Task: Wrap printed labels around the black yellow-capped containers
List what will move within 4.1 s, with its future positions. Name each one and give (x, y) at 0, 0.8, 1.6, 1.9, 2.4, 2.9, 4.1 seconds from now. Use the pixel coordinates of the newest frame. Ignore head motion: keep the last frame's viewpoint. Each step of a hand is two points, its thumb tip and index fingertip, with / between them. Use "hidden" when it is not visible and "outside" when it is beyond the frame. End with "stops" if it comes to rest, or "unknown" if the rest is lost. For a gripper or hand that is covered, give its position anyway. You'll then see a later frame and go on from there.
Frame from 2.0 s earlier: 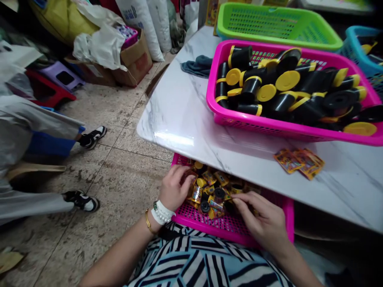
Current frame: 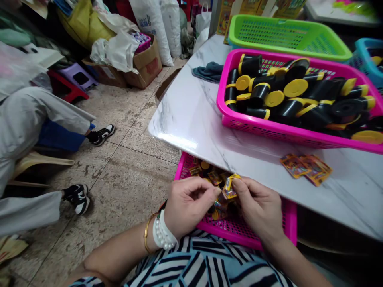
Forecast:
yellow printed label sleeve: (230, 187) (223, 188) (243, 175) (326, 156) (299, 159) (296, 155) (300, 157)
black yellow-capped container: hidden hidden (332, 113) (360, 106) (340, 102) outside (327, 170)
left hand: (219, 187)/(217, 198) (210, 186)/(210, 186) (252, 165)/(238, 166) (369, 144)/(318, 146) (313, 161)/(285, 162) (302, 152)/(289, 153) (301, 150)/(295, 159)
right hand: (232, 181)/(230, 194) (226, 189)/(219, 199) (312, 121)/(315, 107) (361, 95)/(365, 67) (333, 118)/(338, 94) outside (316, 169)/(324, 161)

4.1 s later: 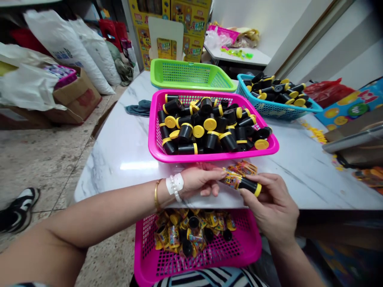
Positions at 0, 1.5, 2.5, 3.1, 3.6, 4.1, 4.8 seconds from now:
yellow printed label sleeve: (232, 180) (226, 216) (203, 228) (205, 229) (201, 235) (202, 238) (196, 240)
black yellow-capped container: (250, 186) (247, 224) (223, 235) (211, 231) (206, 236) (206, 239) (199, 245)
left hand: (230, 174)/(230, 182) (226, 214)/(216, 210) (219, 245)/(209, 221) (219, 239)/(213, 209) (211, 242)/(211, 224) (211, 252)/(214, 228) (200, 237)/(203, 246)
right hand: (244, 187)/(246, 179) (242, 233)/(241, 214) (228, 241)/(222, 217) (221, 235)/(216, 233) (213, 244)/(212, 232) (211, 242)/(210, 231) (209, 245)/(206, 248)

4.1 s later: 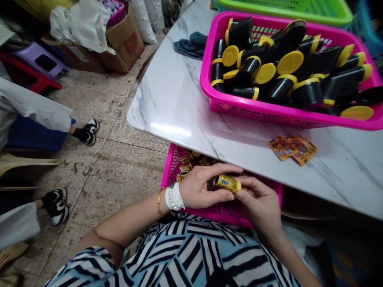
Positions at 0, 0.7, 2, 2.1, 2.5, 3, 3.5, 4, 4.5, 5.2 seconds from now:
black yellow-capped container: (230, 184) (221, 186) hidden hidden hidden hidden hidden hidden hidden hidden
yellow printed label sleeve: hidden hidden hidden (280, 142) (260, 150) (219, 139) (224, 166) (230, 167) (229, 176) (217, 156)
black yellow-capped container: hidden hidden (375, 162) (340, 173) (273, 173) (275, 177) (274, 188) (258, 187) (251, 189) (258, 183)
left hand: (236, 193)/(243, 178) (229, 178)/(224, 190) (274, 143)/(271, 145) (266, 143)/(266, 144) (247, 168)/(266, 153) (224, 154)/(224, 154) (215, 163)/(224, 157) (231, 172)/(233, 192) (214, 176)/(217, 179) (225, 162)/(217, 162)
right hand: (234, 189)/(233, 182) (229, 191)/(229, 190) outside (361, 165)/(348, 158) (253, 165)/(252, 173) (256, 166)/(253, 167) (254, 178)/(251, 173) (248, 178)/(240, 170) (237, 176)/(237, 191) (244, 173)/(238, 168)

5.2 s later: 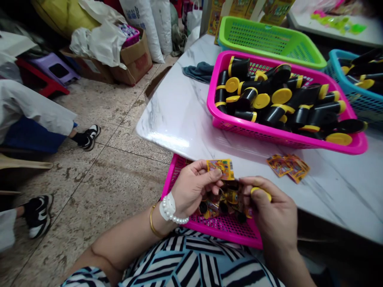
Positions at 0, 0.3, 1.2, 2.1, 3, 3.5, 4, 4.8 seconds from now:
yellow printed label sleeve: (220, 169) (243, 182) (235, 183) (232, 180) (244, 178) (230, 179) (226, 175) (231, 175)
black yellow-capped container: (259, 197) (257, 196) (248, 196) (246, 197) (248, 199) (243, 196) (278, 174) (253, 182)
left hand: (228, 175)/(220, 174) (230, 179)/(223, 176) (227, 179)/(224, 184) (226, 182)/(224, 181) (240, 185)/(241, 179) (226, 181)/(226, 180) (219, 175)/(220, 177) (231, 172)/(224, 174)
right hand: (245, 187)/(239, 181) (245, 184)/(240, 192) (235, 187)/(235, 190) (234, 185)/(233, 189) (247, 182)/(247, 189) (229, 186)/(229, 189) (270, 177)/(279, 165) (255, 188)/(260, 174)

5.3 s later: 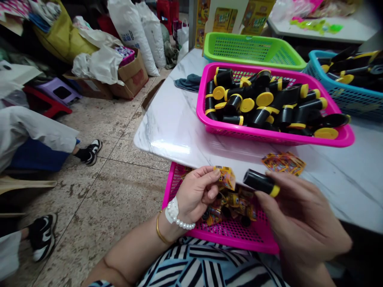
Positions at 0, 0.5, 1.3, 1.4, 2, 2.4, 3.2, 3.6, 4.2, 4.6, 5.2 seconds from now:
yellow printed label sleeve: (226, 178) (228, 178) (223, 181) (224, 185) (223, 181) (224, 179) (224, 178) (226, 182) (225, 187) (229, 191) (219, 186)
black yellow-capped container: (261, 183) (250, 184) (242, 186) (244, 188) (239, 198) (249, 188) (249, 183) (244, 188) (242, 191) (248, 199) (234, 188)
left hand: (223, 172)/(217, 174) (229, 172)/(221, 175) (225, 174)/(222, 185) (226, 177)/(221, 187) (219, 174)/(217, 179) (226, 175)/(218, 177) (229, 179)/(227, 182) (229, 180)/(228, 185) (225, 183)/(220, 183) (227, 199)/(216, 173) (238, 199)/(241, 179)
right hand: (256, 193)/(273, 174) (250, 195)/(258, 176) (243, 194)/(246, 181) (243, 193)/(244, 182) (239, 205)/(240, 194) (248, 197)/(251, 179) (244, 188)/(248, 174) (239, 189)/(239, 182) (237, 194)/(239, 183) (239, 204)/(243, 189) (240, 198)/(243, 183)

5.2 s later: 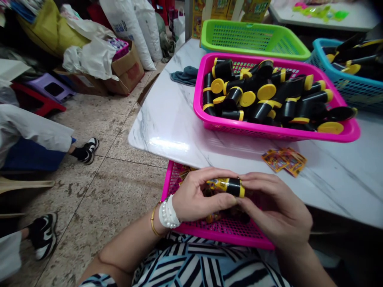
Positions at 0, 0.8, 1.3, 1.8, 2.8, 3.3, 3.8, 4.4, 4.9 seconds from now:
yellow printed label sleeve: (218, 186) (222, 186) (228, 185) (223, 186) (227, 191) (221, 191) (223, 191) (221, 191) (216, 197)
black yellow-capped container: (234, 187) (234, 188) (234, 188) (227, 188) (232, 191) (225, 192) (228, 192) (226, 193) (218, 201)
left hand: (239, 200)/(241, 178) (234, 195)/(231, 180) (241, 206)/(231, 160) (235, 198)/(235, 173) (236, 206)/(236, 189) (229, 201)/(230, 184) (230, 200)/(232, 185) (226, 196)/(225, 182) (219, 191)/(217, 203)
right hand: (240, 198)/(243, 183) (240, 197)/(240, 190) (240, 195)/(245, 188) (236, 196)/(237, 188) (237, 199)/(237, 185) (231, 199)/(231, 184) (238, 203)/(241, 181) (230, 205)/(233, 189) (224, 204)/(223, 201)

